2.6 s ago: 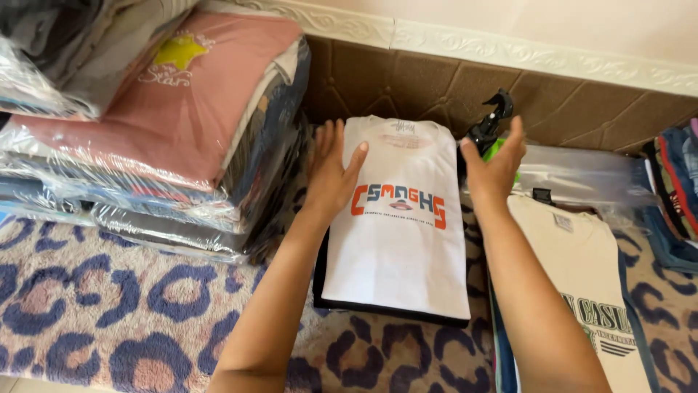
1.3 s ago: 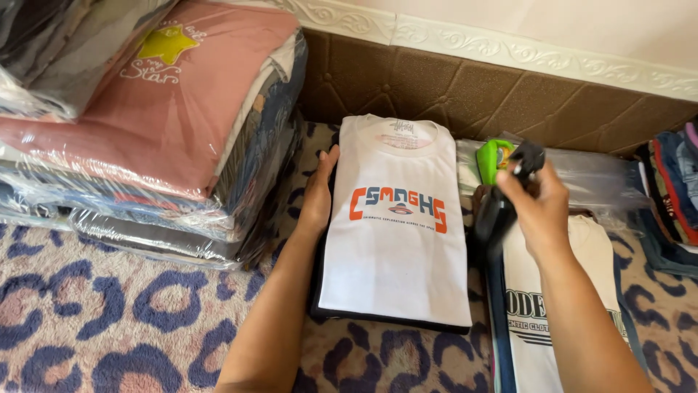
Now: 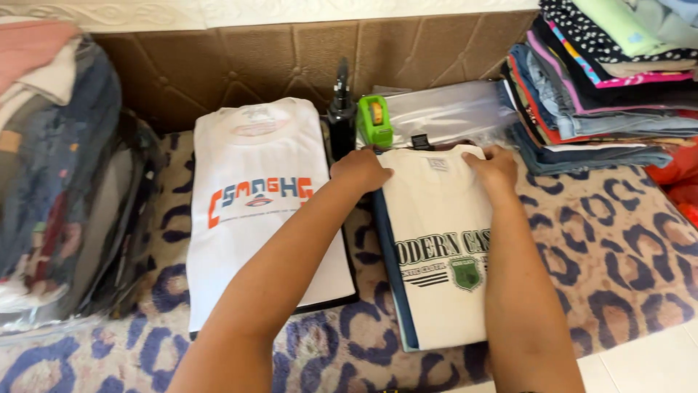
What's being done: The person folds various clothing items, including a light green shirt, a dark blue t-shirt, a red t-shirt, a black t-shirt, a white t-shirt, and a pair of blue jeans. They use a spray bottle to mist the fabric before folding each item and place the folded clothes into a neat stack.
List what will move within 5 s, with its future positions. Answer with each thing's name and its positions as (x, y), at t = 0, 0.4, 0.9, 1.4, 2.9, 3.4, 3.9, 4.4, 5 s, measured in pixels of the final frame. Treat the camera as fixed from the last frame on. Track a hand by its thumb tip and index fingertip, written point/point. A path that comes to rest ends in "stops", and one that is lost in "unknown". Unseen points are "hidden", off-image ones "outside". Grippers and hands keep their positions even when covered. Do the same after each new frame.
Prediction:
cream Modern Casual t-shirt: (438, 246) (443, 244) (445, 244) (449, 244) (459, 143) (244, 151) (270, 200) (259, 197) (266, 209)
left hand: (393, 171)/(367, 154) (393, 167)/(364, 156) (395, 167)/(381, 160) (407, 166)/(417, 144) (385, 126)/(375, 96) (76, 22)/(74, 10) (202, 155)/(191, 135) (200, 235)/(200, 198) (197, 267)/(197, 225)
right hand: (465, 157)/(477, 156) (462, 158)/(472, 150) (467, 163)/(474, 158) (469, 173)/(477, 160) (593, 101)/(624, 34) (327, 1)/outside (302, 143)/(295, 110) (316, 212)/(309, 183) (340, 227)/(323, 203)

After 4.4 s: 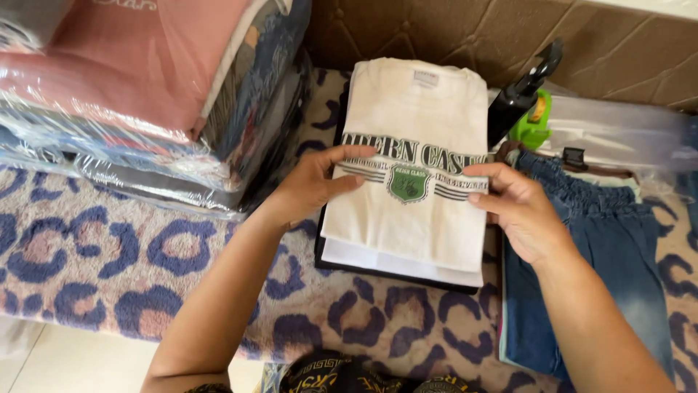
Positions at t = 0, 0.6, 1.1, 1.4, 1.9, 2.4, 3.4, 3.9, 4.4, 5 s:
black spray bottle: (515, 100) (515, 100) (515, 100) (515, 100) (515, 100) (495, 108) (514, 139) (502, 120) stops
folded blue jeans: (589, 262) (589, 262) (589, 262) (589, 262) (589, 262) (589, 262) (589, 262) (589, 262) (589, 273) (611, 284)
left hand: (360, 181)/(366, 147) (350, 207)/(357, 171) (350, 209)/(353, 167) (355, 180)/(342, 126) (413, 137)/(377, 116) (320, 102)/(334, 96) (329, 108)/(343, 101) (346, 112)/(350, 99) (541, 200)/(513, 174) (572, 220)/(573, 215)
right hand: (468, 196)/(467, 165) (483, 218)/(472, 190) (483, 224)/(472, 195) (489, 193)/(492, 164) (413, 154)/(430, 120) (488, 95)/(536, 58) (519, 97)/(537, 84) (524, 126)/(557, 97) (600, 216)/(626, 207) (613, 217)/(626, 202)

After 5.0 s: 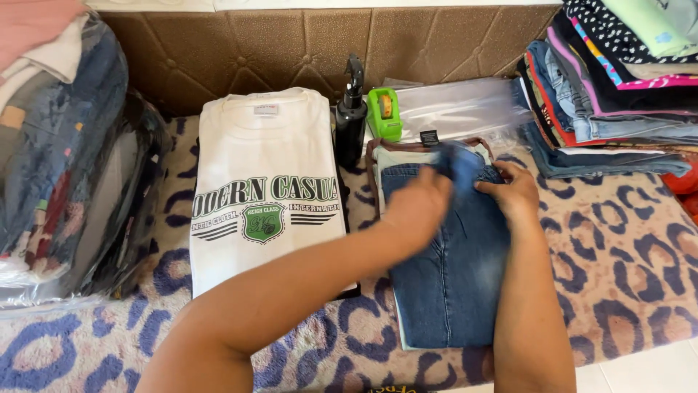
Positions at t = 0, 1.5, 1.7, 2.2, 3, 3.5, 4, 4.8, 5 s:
folded blue jeans: (449, 257) (452, 253) (450, 259) (461, 258) (461, 246) (381, 170) (273, 216) (277, 197) (272, 200)
left hand: (435, 198)/(436, 193) (410, 195)/(392, 165) (423, 190)/(426, 179) (435, 200)/(434, 176) (424, 208)/(400, 175) (274, 131)/(284, 94) (207, 172)/(204, 168) (201, 210)/(161, 169) (210, 132)/(127, 73)
right hand: (487, 181)/(496, 164) (479, 193)/(493, 157) (480, 196)/(492, 162) (499, 186)/(513, 165) (494, 199)/(499, 190) (528, 107)/(551, 40) (323, 173)/(328, 148) (342, 171)/(355, 129) (302, 117)/(321, 65)

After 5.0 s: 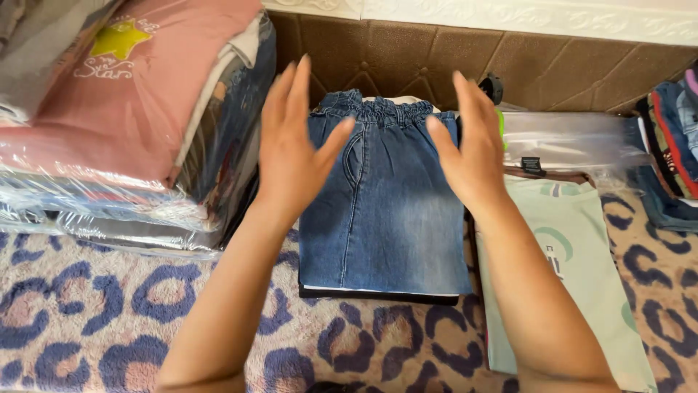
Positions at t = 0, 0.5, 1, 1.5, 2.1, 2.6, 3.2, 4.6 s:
black spray bottle: (490, 92) (490, 92) (466, 133) (460, 277) (464, 138) (475, 138) stops
light green printed shirt: (558, 273) (558, 273) (558, 273) (558, 273) (558, 273) (558, 273) (527, 269) (568, 280)
left hand: (351, 127)/(305, 69) (374, 139)/(348, 109) (283, 126)/(299, 119) (281, 137)/(305, 128) (287, 132)/(301, 121) (452, 182)/(454, 149) (481, 192)/(461, 162) (508, 213)/(552, 162)
right hand: (429, 123)/(457, 78) (399, 136)/(406, 115) (446, 134)/(486, 100) (430, 246)/(431, 238) (460, 115)/(489, 97) (567, 185)/(590, 167) (566, 209)/(578, 196) (604, 235)/(619, 223)

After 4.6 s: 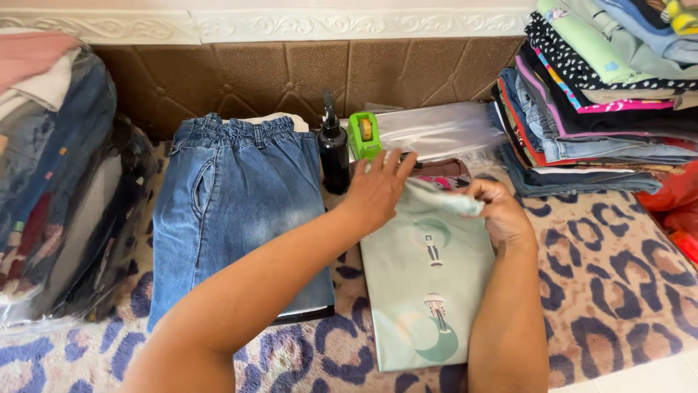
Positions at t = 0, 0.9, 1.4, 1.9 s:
light green printed shirt: (428, 267) (426, 262) (459, 137) (124, 199)
left hand: (385, 210)/(409, 156) (374, 197)/(362, 187) (359, 110)/(358, 86) outside
right hand: (461, 217)/(471, 204) (455, 196)/(458, 185) (600, 112)/(607, 81) outside

